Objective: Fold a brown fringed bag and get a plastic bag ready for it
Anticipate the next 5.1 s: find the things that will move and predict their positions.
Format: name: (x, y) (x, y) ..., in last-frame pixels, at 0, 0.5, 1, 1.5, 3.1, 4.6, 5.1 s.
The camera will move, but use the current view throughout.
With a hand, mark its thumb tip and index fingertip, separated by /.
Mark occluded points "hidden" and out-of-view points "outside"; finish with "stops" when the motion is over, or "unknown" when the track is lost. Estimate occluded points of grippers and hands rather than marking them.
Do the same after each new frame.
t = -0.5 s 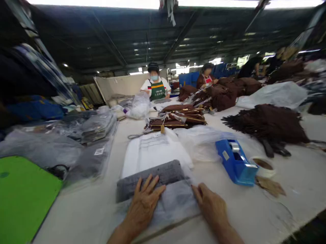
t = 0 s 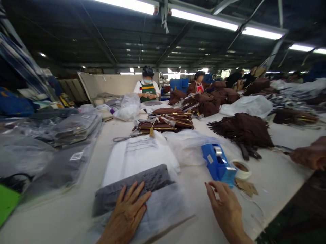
dark bag packed in translucent plastic: (140, 205) (140, 198) (140, 196) (139, 200) (139, 208) hidden hidden
left hand: (140, 205)/(149, 192) (143, 207)/(150, 194) (143, 207)/(149, 193) (143, 205)/(150, 193) (134, 211)/(140, 193) unknown
right hand: (207, 184)/(209, 183) (222, 157)/(224, 165) (239, 184)/(233, 185) (234, 187)/(230, 192) (156, 225)/(150, 204) (234, 184)/(230, 186) (229, 184)/(228, 187)

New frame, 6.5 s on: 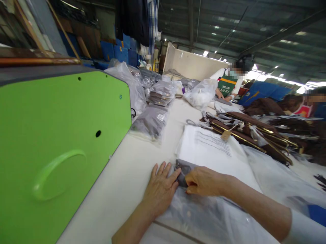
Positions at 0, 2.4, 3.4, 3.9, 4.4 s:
dark bag packed in translucent plastic: (206, 207) (149, 123) (147, 114) stops
brown fringed bag: (237, 134) (237, 134) (238, 131) (253, 129) (286, 177)
right hand: (189, 191)/(195, 195) (161, 112)/(160, 113) (246, 140)/(247, 137) (272, 125)/(274, 125) outside

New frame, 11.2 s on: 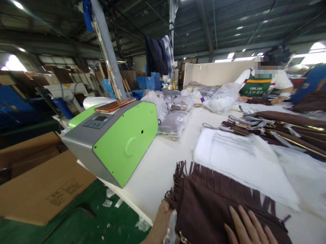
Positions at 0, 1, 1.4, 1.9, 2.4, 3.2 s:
brown fringed bag: hidden (227, 212) (235, 220) (226, 210) (227, 184) (227, 225)

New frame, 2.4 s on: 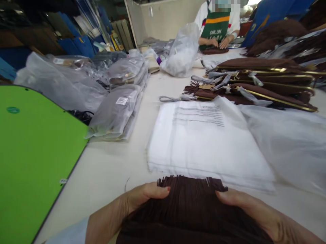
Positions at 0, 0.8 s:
brown fringed bag: (191, 213) outside
left hand: (172, 193)/(188, 194) outside
right hand: (215, 192)/(192, 190) outside

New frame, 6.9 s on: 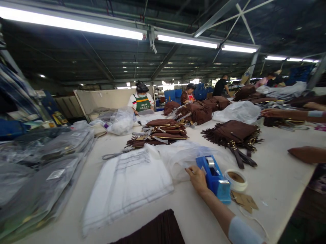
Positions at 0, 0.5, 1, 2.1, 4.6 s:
brown fringed bag: (155, 232) (155, 232) (155, 232) (155, 232) (125, 239)
small clear printed plastic bag: (183, 169) (181, 187) outside outside (140, 240)
right hand: (185, 167)/(187, 172) (183, 189)/(189, 191) (185, 243)/(185, 239) outside (139, 184)/(143, 187)

